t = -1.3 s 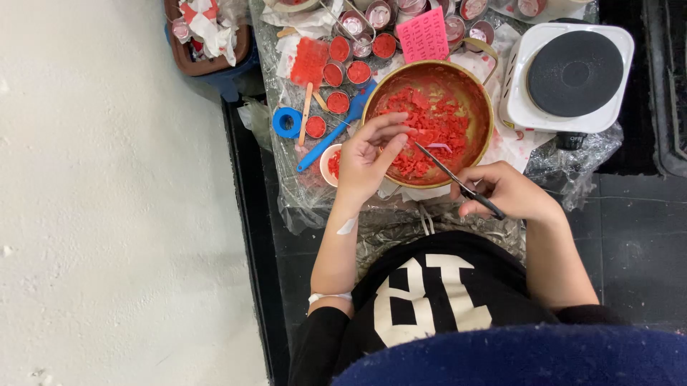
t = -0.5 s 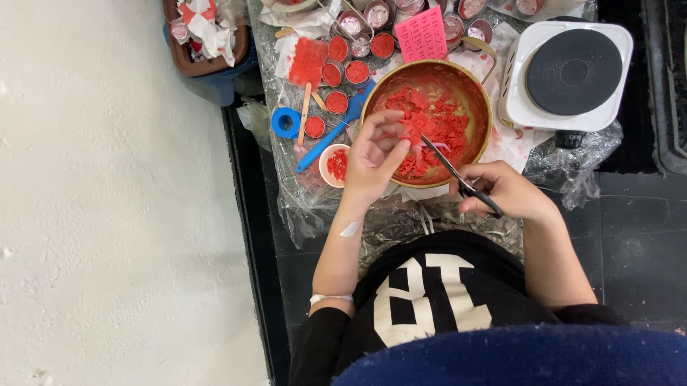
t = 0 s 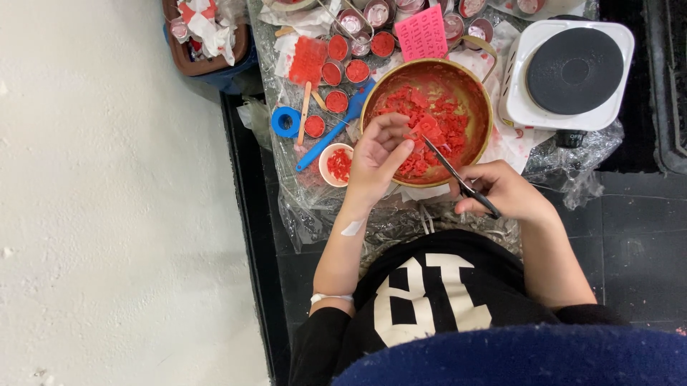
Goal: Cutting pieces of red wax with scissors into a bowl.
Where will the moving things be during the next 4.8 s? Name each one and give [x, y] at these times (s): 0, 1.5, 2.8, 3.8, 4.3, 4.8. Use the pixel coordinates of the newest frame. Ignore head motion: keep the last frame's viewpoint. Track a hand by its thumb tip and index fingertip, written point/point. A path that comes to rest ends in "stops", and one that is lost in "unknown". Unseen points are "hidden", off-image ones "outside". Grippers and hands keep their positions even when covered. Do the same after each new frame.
left hand: [410, 145]/[406, 119] [411, 139]/[413, 120] [416, 144]/[421, 124] [412, 140]/[401, 113] stops

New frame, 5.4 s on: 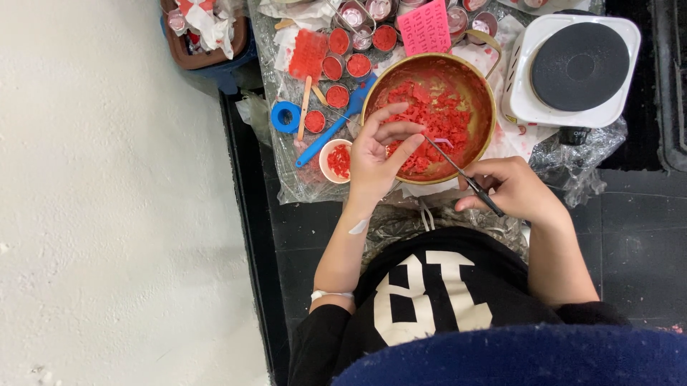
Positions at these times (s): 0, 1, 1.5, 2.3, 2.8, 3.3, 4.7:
black-handled scissors: [465, 177] [468, 165] [481, 142] [454, 160] [452, 171] [450, 175] [450, 182]
small red wax piece: [425, 134] [332, 163] hidden hidden hidden hidden hidden
flat red wax sheet: hidden [403, 142] [404, 128] [405, 106] [398, 112] [388, 113] [399, 116]
left hand: [419, 142]/[405, 106] [349, 153]/[336, 132] [412, 149]/[409, 120] [404, 131]/[402, 116] [404, 134]/[394, 109] [397, 128]/[386, 102] [402, 135]/[385, 105]
right hand: [458, 209]/[468, 187] [455, 195]/[464, 172] [462, 165]/[465, 157] [445, 189]/[442, 180] [444, 204]/[440, 184] [444, 209]/[444, 195] [447, 216]/[451, 200]

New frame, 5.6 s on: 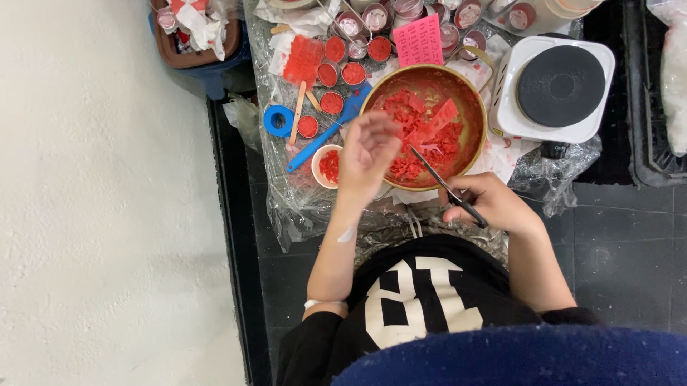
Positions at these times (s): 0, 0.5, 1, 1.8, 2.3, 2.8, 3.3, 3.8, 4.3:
flat red wax sheet: [406, 139] [410, 145] [410, 147] [404, 152] [406, 163] [411, 142] [408, 144] [409, 149] [396, 140]
left hand: [399, 142]/[386, 110] [404, 155]/[402, 137] [402, 157]/[407, 137] [398, 157]/[406, 144] [397, 167]/[410, 158] [412, 152]/[401, 134] [406, 150]/[403, 135] [405, 157]/[408, 142] [393, 144]/[392, 135]
right hand: [443, 219]/[446, 205] [448, 220]/[450, 207] [451, 222]/[449, 203] [449, 223]/[449, 201] [450, 232]/[453, 209] [444, 214]/[455, 194] [449, 215]/[451, 201] [452, 215]/[456, 201] [442, 207]/[446, 191]

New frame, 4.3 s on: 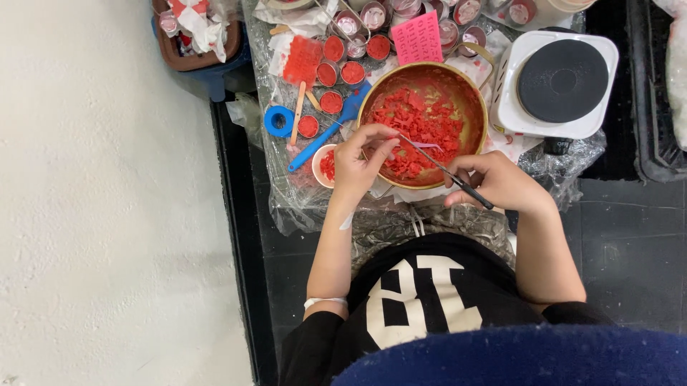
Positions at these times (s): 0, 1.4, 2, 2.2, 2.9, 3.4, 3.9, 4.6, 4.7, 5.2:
black-handled scissors: [449, 174] [428, 147] [429, 145] [429, 146] [429, 142] [432, 152] [438, 159] [450, 171] [450, 170] [466, 151]
flat red wax sheet: [398, 136] [382, 129] [382, 122] [384, 121] [384, 118] [387, 120] [393, 127] [398, 145] [399, 145] [336, 156]
left hand: [395, 141]/[394, 131] [380, 138]/[381, 123] [372, 127]/[382, 115] [379, 130]/[384, 117] [379, 127]/[383, 115] [385, 128]/[381, 114] [391, 129]/[385, 118] [398, 151]/[396, 143] [398, 151]/[396, 143] [363, 149]/[358, 145]
right hand: [446, 204]/[449, 188] [426, 163]/[432, 135] [430, 162]/[435, 134] [431, 165]/[434, 139] [424, 162]/[434, 133] [425, 179]/[433, 145] [434, 194]/[434, 157] [452, 205]/[453, 168] [452, 204]/[452, 171] [454, 178]/[460, 146]

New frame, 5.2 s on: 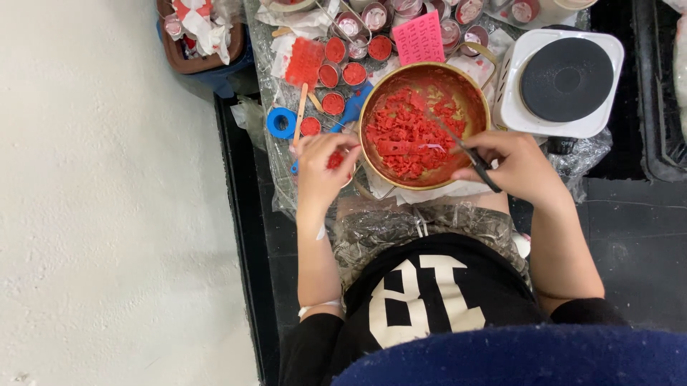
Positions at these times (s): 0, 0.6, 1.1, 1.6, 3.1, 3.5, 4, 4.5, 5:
black-handled scissors: [466, 152] [479, 126] [471, 131] [458, 165] [452, 178] [450, 174] [445, 175] [471, 147] [456, 134]
red wax strip: [401, 148] [401, 148] [425, 156] [411, 118] [420, 127] [413, 134] [407, 143] [421, 148] [426, 154]
thin pink plastic tool: [428, 146] [428, 146] [419, 135] [408, 123] [408, 116] stops
left hand: [363, 151]/[358, 147] [394, 155]/[406, 140] [411, 162]/[410, 148] [403, 131]/[399, 117] [411, 140]/[408, 136] [408, 135]/[406, 128] [402, 134]/[399, 125] [414, 139]/[414, 127] [422, 152]/[421, 140]
right hand: [455, 179]/[460, 147] [454, 157]/[462, 122] [449, 160]/[455, 128] [449, 194]/[445, 178] [445, 207]/[451, 195] [442, 202]/[448, 191] [434, 207]/[440, 186] [445, 172]/[446, 156] [433, 159]/[435, 147]

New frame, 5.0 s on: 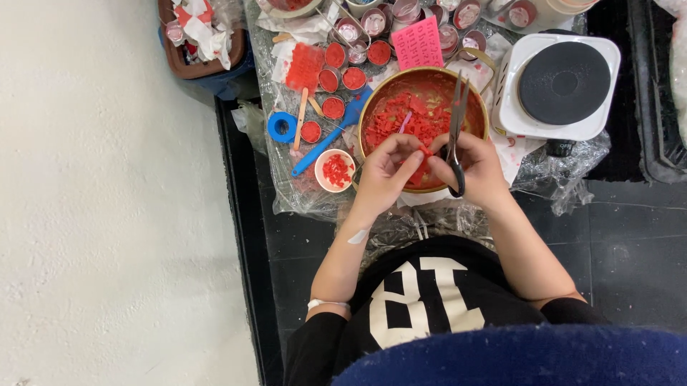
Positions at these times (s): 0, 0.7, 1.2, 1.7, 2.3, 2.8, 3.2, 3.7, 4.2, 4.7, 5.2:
black-handled scissors: [454, 139] [454, 153] [445, 155] [436, 148] [474, 118] [457, 124] [468, 115] [456, 125] [457, 123] [453, 125] [492, 115]
red wax strip: [423, 160] [429, 172] [427, 172] [422, 171] [429, 144] [426, 136] [419, 140] [415, 138] [425, 151] [327, 171] hidden
left hand: [420, 157]/[420, 145] [425, 157]/[429, 152] [420, 153]/[426, 150] [415, 145]/[428, 140] [407, 141]/[410, 134] [411, 140]/[418, 125] [410, 143]/[411, 135] [409, 142]/[407, 133] [415, 146]/[421, 144] [336, 159]/[332, 155] [416, 127]/[436, 104]
right hand: [431, 164]/[433, 152] [438, 166]/[444, 152] [439, 165]/[444, 146] [453, 146]/[443, 130] [459, 137]/[453, 122] [435, 150]/[441, 128] [443, 143]/[448, 123] [430, 143]/[441, 121] [434, 148]/[441, 124] [445, 140]/[457, 117] [461, 141]/[468, 122]

